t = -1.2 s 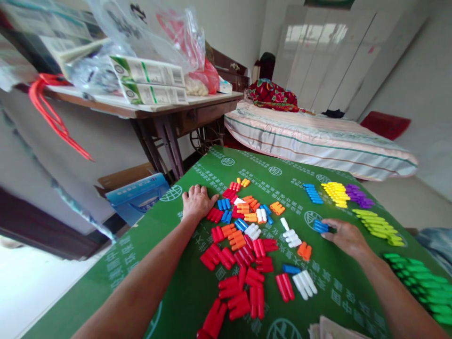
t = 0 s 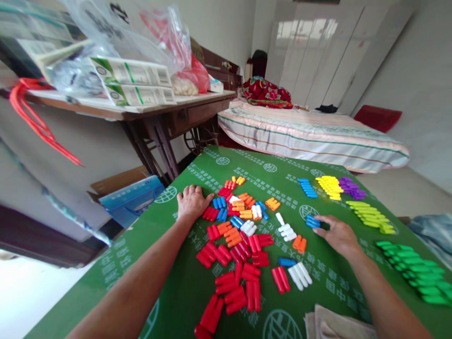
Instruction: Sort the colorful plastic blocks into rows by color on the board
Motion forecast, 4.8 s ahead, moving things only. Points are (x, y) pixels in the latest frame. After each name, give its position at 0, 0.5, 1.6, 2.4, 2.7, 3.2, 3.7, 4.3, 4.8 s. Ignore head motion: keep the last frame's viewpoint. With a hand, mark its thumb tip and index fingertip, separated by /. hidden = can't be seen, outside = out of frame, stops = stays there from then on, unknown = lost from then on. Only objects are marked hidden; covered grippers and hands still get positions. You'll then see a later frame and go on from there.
blue two-peg block: (222, 214) (222, 214) (223, 211) (224, 219) (238, 227) (275, 242) (277, 233) (304, 186) (304, 178)
left hand: (212, 193)/(202, 191) (212, 195)/(202, 191) (225, 218)/(221, 216) (225, 217)/(220, 215) (241, 228)/(233, 229) (273, 240)/(263, 237) (276, 237)/(269, 235) (228, 184)/(227, 182) (209, 180)/(205, 176)
right hand: (315, 227)/(313, 219) (315, 227)/(313, 220) (313, 225)/(313, 218) (313, 225)/(311, 218) (312, 225)/(310, 217) (285, 245)/(276, 236) (277, 241)/(272, 231) (303, 197)/(299, 190) (308, 182)/(304, 178)

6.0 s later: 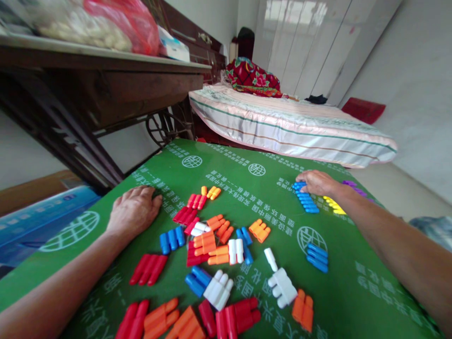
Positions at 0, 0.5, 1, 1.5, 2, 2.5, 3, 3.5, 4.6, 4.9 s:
blue two-peg block: (244, 236) (244, 236) (244, 236) (244, 236) (241, 243) (235, 242) (246, 241) (260, 244) (282, 213) (284, 212)
blue single-peg block: (248, 254) (248, 254) (248, 254) (248, 254) (250, 258) (252, 262) (254, 268) (265, 242) (316, 232) (314, 236)
left hand: (163, 198)/(164, 179) (164, 196)/(162, 185) (161, 196)/(158, 192) (162, 197)/(157, 194) (162, 197)/(156, 194) (162, 195)/(156, 193) (162, 195)/(157, 193) (220, 207)/(216, 205) (294, 213)/(288, 211) (294, 216)/(286, 210)
right hand: (302, 191)/(296, 184) (303, 191)/(296, 183) (294, 200)/(289, 195) (245, 257)/(253, 250) (249, 260)/(248, 255) (239, 253)/(238, 251) (244, 259)/(237, 248) (266, 262)/(259, 253) (315, 236)/(311, 230) (322, 241)/(322, 245)

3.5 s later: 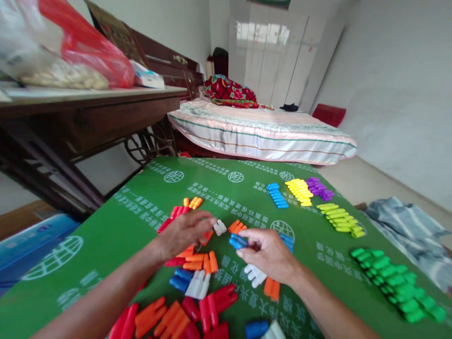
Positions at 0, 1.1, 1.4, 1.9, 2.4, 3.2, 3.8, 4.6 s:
blue two-peg block: (237, 242) (259, 215) (261, 214) (262, 213) (263, 212) (265, 210) (274, 202) (280, 189)
blue single-peg block: (241, 240) (289, 226) (288, 230) (289, 214) (281, 191) (279, 191) (279, 190) (284, 191)
left hand: (199, 216)/(198, 215) (267, 213)/(264, 212) (268, 215)/(263, 211) (261, 217)/(259, 213) (260, 216)/(259, 213) (263, 215)/(261, 212) (274, 206)/(269, 203) (284, 197)/(279, 192)
right hand: (239, 254)/(234, 249) (286, 229)/(284, 225) (292, 232)/(292, 236) (291, 216)/(287, 214) (283, 194)/(280, 194) (284, 192)/(280, 190) (284, 190)/(279, 188) (287, 191)/(279, 183)

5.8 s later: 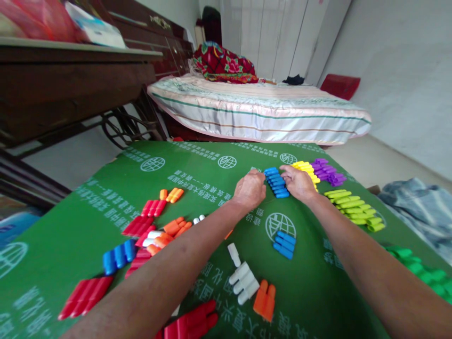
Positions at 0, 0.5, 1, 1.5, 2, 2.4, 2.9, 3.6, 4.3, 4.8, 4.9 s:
blue three-peg block: (285, 244) (285, 244) (285, 244) (287, 249) (290, 247) (290, 246) (291, 248) (282, 192) (279, 190) (278, 193) (279, 197)
left hand: (263, 187)/(263, 184) (242, 195)/(241, 193) unknown

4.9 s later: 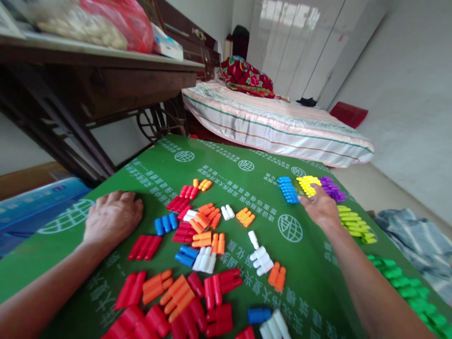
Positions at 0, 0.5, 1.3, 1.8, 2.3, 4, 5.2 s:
blue two-peg block: (186, 256) (186, 256) (186, 256) (180, 259) (179, 263) hidden (266, 224)
left hand: (146, 205)/(145, 190) (142, 202)/(136, 202) stops
right hand: (301, 197)/(310, 186) (293, 229)/(291, 224) (223, 297)/(224, 304) (188, 267)/(192, 268) (190, 271)/(189, 269) unknown

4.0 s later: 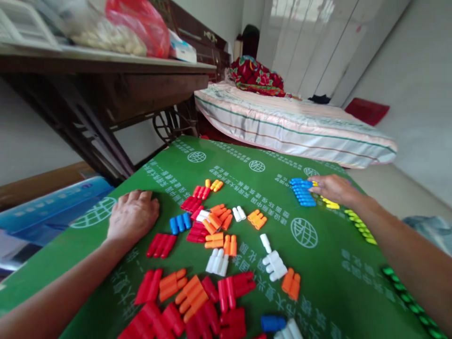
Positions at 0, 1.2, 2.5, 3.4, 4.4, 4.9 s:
blue two-peg block: hidden (278, 226) (305, 186) stops
left hand: (157, 200)/(152, 197) (156, 201)/(152, 200) (159, 200)/(160, 192) (160, 203)/(160, 183) (160, 202)/(161, 188) (160, 202)/(164, 187)

